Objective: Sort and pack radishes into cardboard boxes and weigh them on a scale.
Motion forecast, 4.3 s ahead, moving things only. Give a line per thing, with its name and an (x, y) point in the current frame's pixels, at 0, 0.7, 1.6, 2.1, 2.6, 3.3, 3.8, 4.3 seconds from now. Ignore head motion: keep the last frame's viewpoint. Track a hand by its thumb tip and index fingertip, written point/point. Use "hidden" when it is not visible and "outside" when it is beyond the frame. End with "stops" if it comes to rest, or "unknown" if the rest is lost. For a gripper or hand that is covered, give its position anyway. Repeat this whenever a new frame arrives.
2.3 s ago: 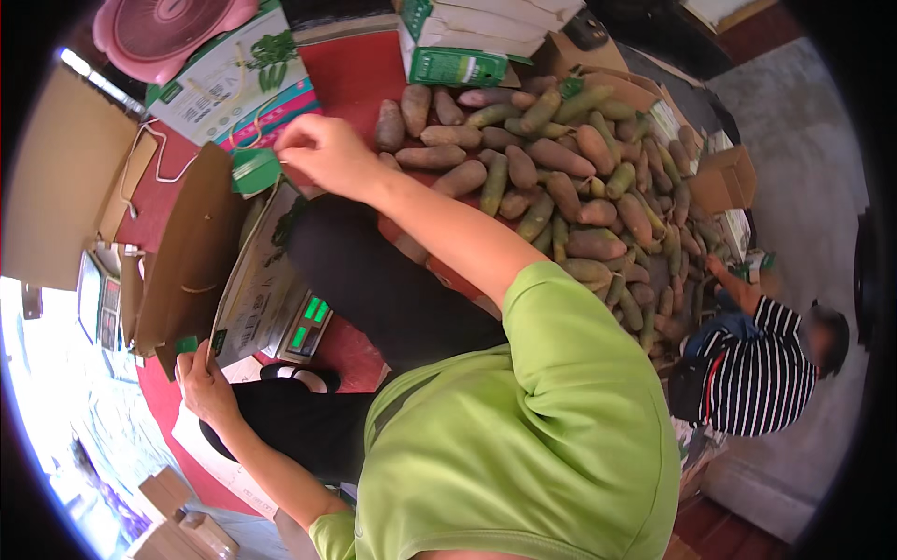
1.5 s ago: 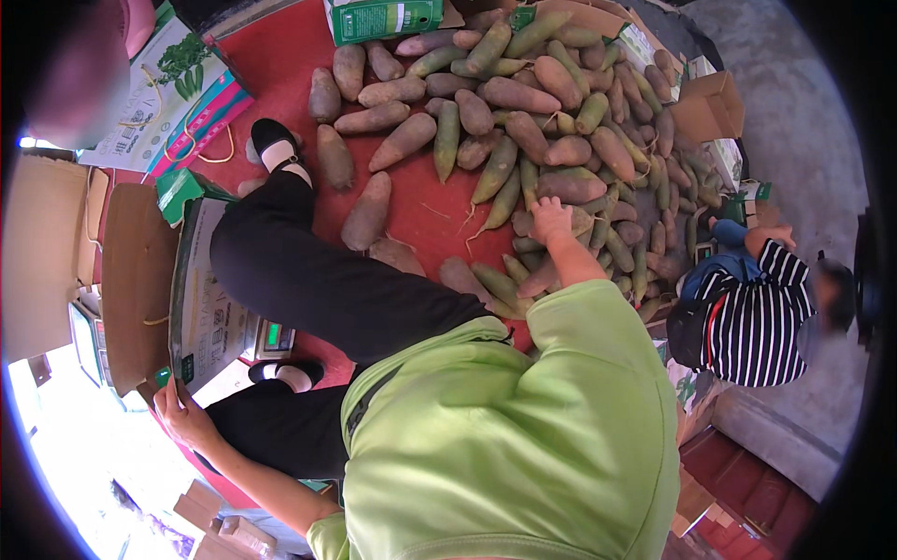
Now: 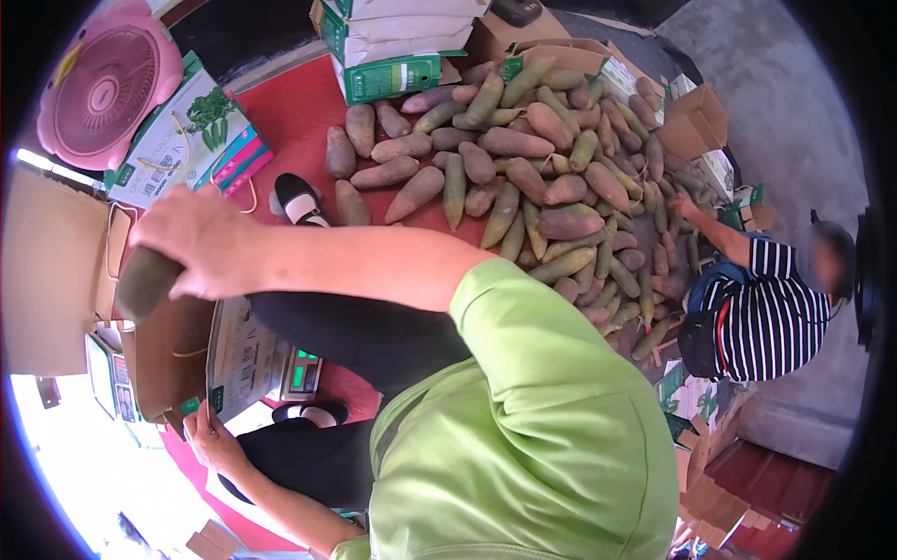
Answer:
green and white cardboard radish box: (196, 343) (198, 326) (197, 324) (202, 324) (203, 325) (197, 338) (201, 337) (196, 327)
stout green radish: hidden hidden hidden hidden (536, 275) (436, 196) (157, 260) (205, 326)
right hand: (174, 294)/(142, 251) (178, 373)/(161, 355) (534, 287)/(530, 275) (530, 287)/(526, 283) (521, 271)/(519, 268) (442, 194)/(438, 159) (162, 268)/(131, 227) (266, 237)/(261, 226)

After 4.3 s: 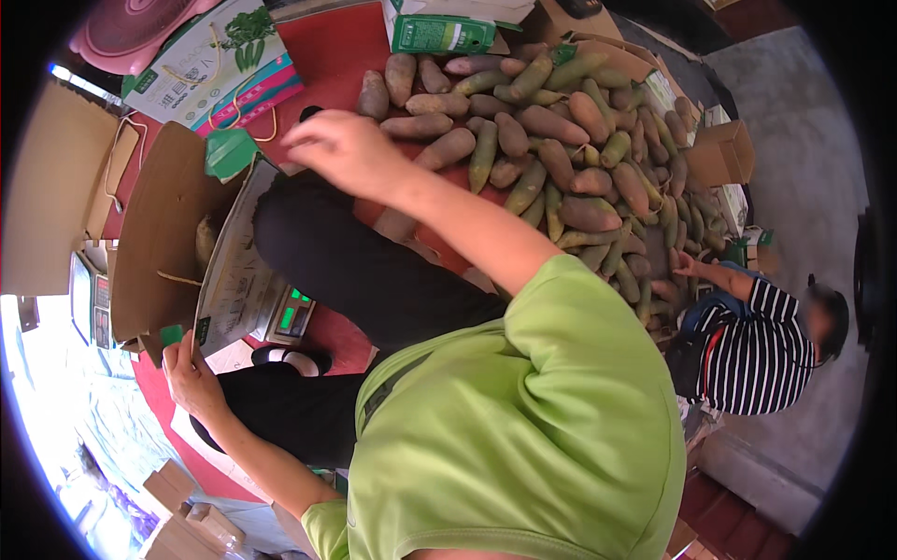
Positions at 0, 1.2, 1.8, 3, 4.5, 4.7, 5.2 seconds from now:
reddish-brown radish: hidden (471, 238) (462, 242) (186, 209) hidden hidden hidden
green radish: (509, 298) (509, 298) hidden hidden (509, 290) (508, 287) (499, 256)
left hand: (194, 345)/(190, 332) (187, 347)/(182, 338) (196, 353)/(191, 332) (198, 345)/(194, 330) (182, 342)/(172, 331) stops
right hand: (297, 154)/(293, 142) (480, 254)/(492, 223) (461, 257)/(463, 226) (197, 170)/(176, 129) (509, 305)/(516, 279) (509, 301)/(516, 282) (503, 279)/(507, 251)

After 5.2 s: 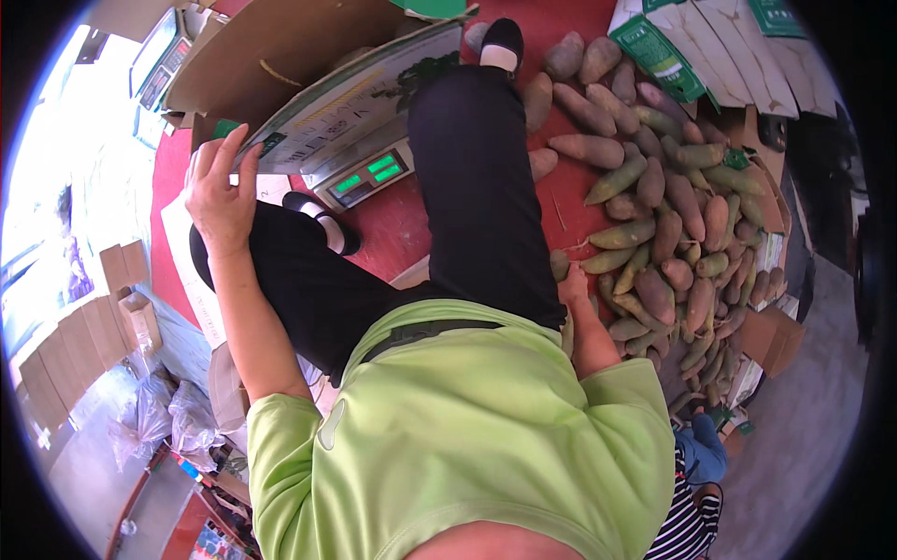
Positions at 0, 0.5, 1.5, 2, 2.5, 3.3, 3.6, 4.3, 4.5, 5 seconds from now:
green and white cardboard radish box: (322, 77) (301, 79) (314, 84) (316, 68) (323, 62) (324, 82) (321, 85) (311, 90) (307, 79) (302, 83)
green radish: (559, 265) (610, 96) (324, 89) stops
green radish with a long root: (622, 234) (622, 234) (622, 234) (622, 234) (622, 234) (617, 234) (619, 234) (614, 154) (631, 69) (294, 35)
left hand: (256, 146)/(245, 127) (272, 161)/(260, 158) (250, 151)/(248, 144) (230, 144)/(232, 133) (223, 146)/(225, 134) (235, 145)/(233, 136) stops
right hand: (550, 286)/(570, 267) (597, 107)/(619, 72) (565, 61)/(567, 35) (556, 236)/(561, 230) (551, 249)/(564, 238) (584, 240)/(584, 238) (587, 237)/(587, 241) (668, 163)/(660, 166) (705, 64)/(689, 63) outside

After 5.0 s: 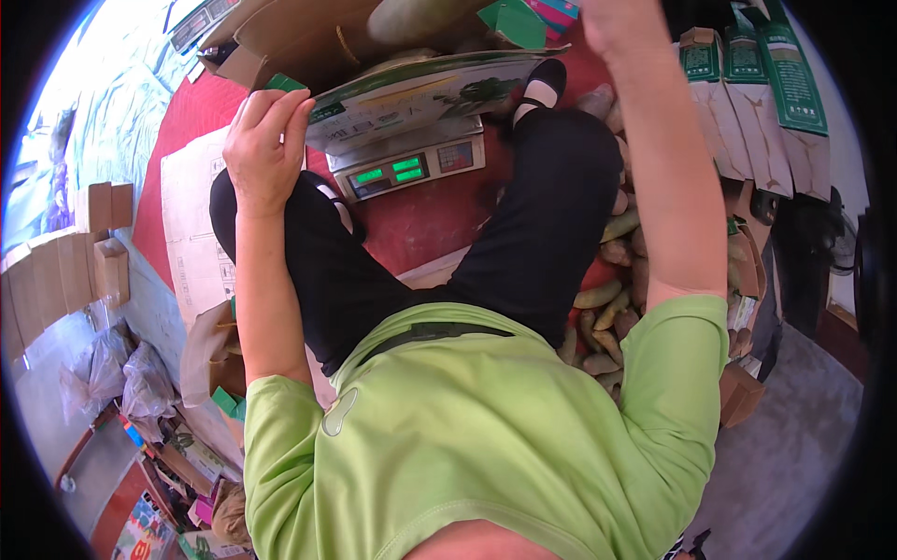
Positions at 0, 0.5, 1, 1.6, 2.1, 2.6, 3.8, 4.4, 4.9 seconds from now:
green and white cardboard radish box: (399, 63) (402, 71) (405, 67) (394, 53) (392, 53) (360, 50) (205, 256) (213, 257) (197, 183)
green radish with a long root: (418, 15) hidden hidden hidden (439, 99) (439, 99) (439, 99) (439, 99) hidden
left hand: (311, 101)/(306, 94) (310, 96)/(304, 84) (278, 86)/(270, 70) (258, 85)/(259, 99) (253, 82)/(275, 102) (229, 106)/(251, 112) (176, 321)/(193, 321) (180, 320)/(185, 326) (159, 234)/(156, 220)
right hand: outside outside (573, 15)/(568, 16) (540, 21)/(531, 33) (539, 20)/(526, 29) (523, 4)/(507, 17) (249, 178)/(255, 184) (312, 142)/(316, 144) (467, 63)/(461, 54)

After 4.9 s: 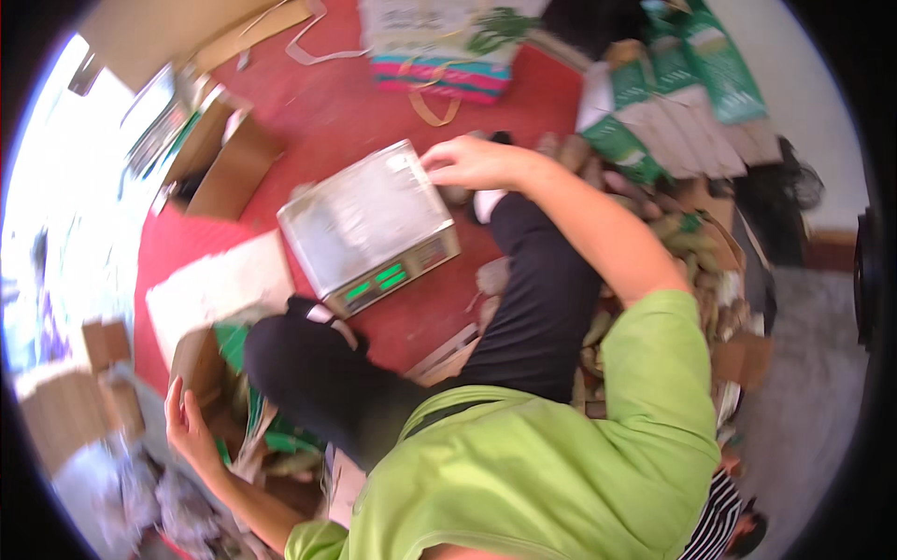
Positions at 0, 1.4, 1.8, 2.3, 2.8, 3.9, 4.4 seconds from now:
green and white cardboard radish box: (732, 91) (769, 95) (763, 93) (756, 88) (766, 116) (360, 184) (290, 196)
left hand: (185, 394)/(177, 380) (332, 267)/(323, 246) (333, 263)/(325, 242) (332, 265)/(324, 243) (327, 264)/(320, 242) (136, 294)/(180, 254) (292, 242)/(296, 219)
right hand: (430, 181)/(421, 169) (739, 122)/(761, 112) (777, 127)/(771, 138) (770, 124)/(751, 154) (759, 198)/(742, 179) unknown

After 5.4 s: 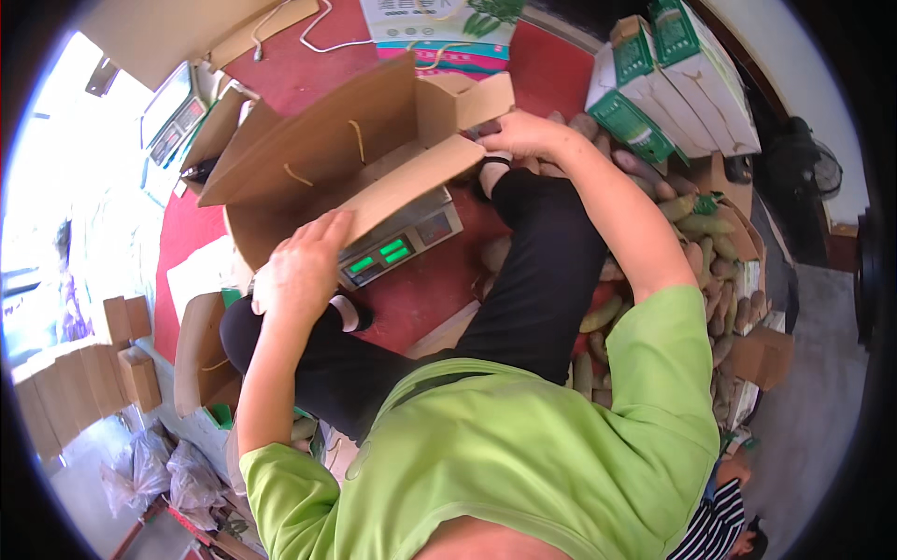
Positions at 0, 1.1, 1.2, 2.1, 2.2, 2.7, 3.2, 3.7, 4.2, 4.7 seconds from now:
green and white cardboard radish box: (350, 168) (346, 171) (347, 170) (327, 167) (328, 165) (338, 166) (337, 164) (339, 162) (333, 168) (341, 165)
left hand: (325, 245)/(344, 211) (264, 260)/(263, 238) (267, 261)/(267, 242) (254, 264)/(257, 247) (252, 266)/(256, 247) (263, 273)/(269, 247) (258, 273)/(266, 246) (258, 272)/(265, 246) (254, 270)/(261, 247) (258, 279)/(266, 250)
right hand: (481, 146)/(479, 126) (533, 303)/(538, 294) (531, 290)/(536, 279) (509, 341)/(523, 330) (505, 344)/(525, 327) (516, 239)/(527, 247) (501, 231)/(528, 229) (513, 233)/(530, 230) (595, 267)/(607, 267) (615, 251)/(640, 249)

